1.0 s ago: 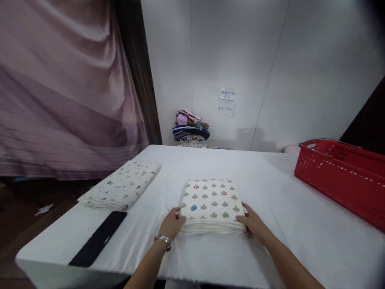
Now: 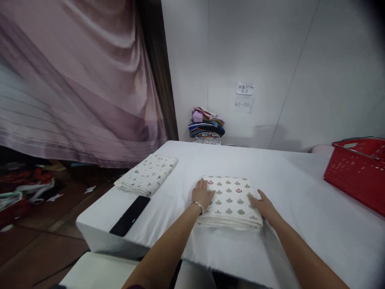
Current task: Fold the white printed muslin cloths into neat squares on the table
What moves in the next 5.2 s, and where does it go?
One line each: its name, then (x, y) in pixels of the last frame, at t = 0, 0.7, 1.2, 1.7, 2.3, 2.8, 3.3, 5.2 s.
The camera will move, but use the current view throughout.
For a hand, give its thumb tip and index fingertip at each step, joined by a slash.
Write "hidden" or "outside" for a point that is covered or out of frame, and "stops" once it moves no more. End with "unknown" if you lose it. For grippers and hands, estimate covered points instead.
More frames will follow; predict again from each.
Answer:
left hand: (212, 192)/(206, 183) (217, 192)/(210, 182) (203, 184)/(197, 184) (207, 182)/(204, 182) (205, 199)/(198, 195) (205, 201)/(201, 198) stops
right hand: (250, 197)/(258, 191) (233, 193)/(236, 184) (250, 191)/(254, 188) (250, 188)/(256, 185) (261, 208)/(264, 205) (343, 253)/(335, 241) outside/(368, 271) (365, 182)/(364, 179)

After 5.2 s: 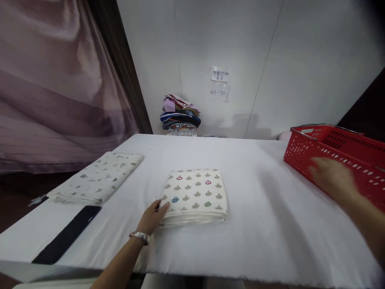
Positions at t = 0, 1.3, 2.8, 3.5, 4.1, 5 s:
folded white mushroom-print cloth: (194, 195) (195, 196) (197, 192) (205, 215) (203, 226) (203, 213)
left hand: (169, 202)/(166, 202) (162, 205)/(160, 202) (157, 192)/(162, 178) (179, 186)/(179, 190) (165, 213)/(165, 201) (174, 192)/(175, 184)
right hand: (311, 167)/(311, 164) (226, 200)/(225, 205) (231, 187)/(228, 175) (217, 182)/(221, 179) (238, 203)/(241, 186) (222, 186)/(219, 181)

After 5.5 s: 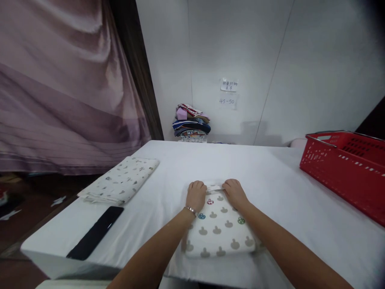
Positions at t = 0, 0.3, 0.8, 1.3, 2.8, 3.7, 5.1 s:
left hand: (204, 191)/(207, 191) (205, 193)/(208, 194) (208, 186)/(207, 188) (207, 186)/(207, 186) (209, 192)/(209, 190) (207, 187)/(207, 188) (197, 188)/(194, 193)
right hand: (225, 189)/(222, 189) (225, 190)/(223, 191) (223, 184)/(221, 186) (222, 184)/(222, 186) (225, 189)/(223, 188) (221, 185)/(222, 175) (240, 193)/(242, 198)

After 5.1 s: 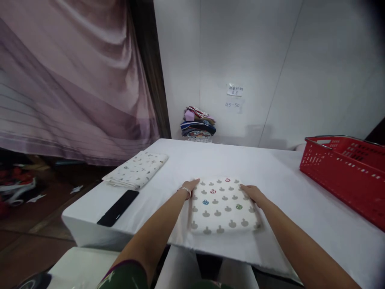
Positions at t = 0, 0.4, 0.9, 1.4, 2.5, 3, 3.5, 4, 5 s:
folded white mushroom-print cloth: (222, 206) (222, 205) (219, 144) (212, 193) stops
left hand: (201, 179)/(198, 183) (203, 176)/(204, 180) (193, 143)/(190, 135) (181, 213)/(189, 206) (198, 205)/(199, 210) (198, 205)/(197, 208) (197, 207)/(197, 210) (200, 213)/(198, 210) (205, 211)/(203, 211)
right hand: (239, 185)/(240, 190) (235, 177)/(234, 185) (245, 153)/(246, 144) (238, 214)/(234, 202) (222, 208)/(220, 212) (223, 206)/(223, 211) (222, 211)/(220, 212) (223, 207)/(223, 211) (223, 214)/(220, 210)

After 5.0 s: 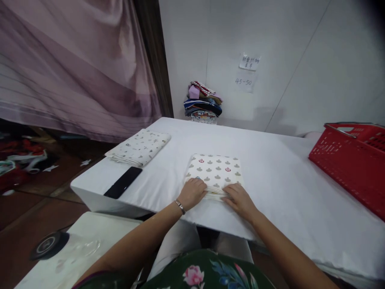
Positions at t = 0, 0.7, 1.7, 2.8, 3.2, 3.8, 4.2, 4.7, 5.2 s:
left hand: (207, 191)/(205, 191) (206, 192)/(206, 191) (205, 190)/(203, 192) (206, 190)/(207, 192) (205, 188)/(205, 191) (207, 195)/(207, 190) (198, 191)/(203, 186) (187, 193)/(190, 191) (186, 192)/(191, 190)

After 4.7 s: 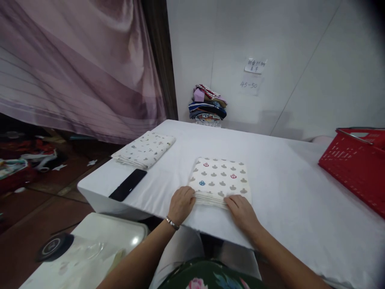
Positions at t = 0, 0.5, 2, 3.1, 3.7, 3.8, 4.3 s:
folded white mushroom-print cloth: (219, 181) (219, 181) (217, 181) (218, 183) (212, 174) stops
left hand: (192, 197)/(195, 195) (191, 197)/(196, 195) (204, 186)/(203, 174) (201, 174)/(197, 174) (196, 169)/(190, 163) (203, 175)/(200, 168) (230, 186)/(228, 186)
right hand: (231, 204)/(224, 199) (235, 209)/(224, 202) (230, 171)/(235, 163) (247, 180)/(247, 179) (240, 175)/(242, 170) (244, 179)/(243, 175) (240, 195)/(237, 188)

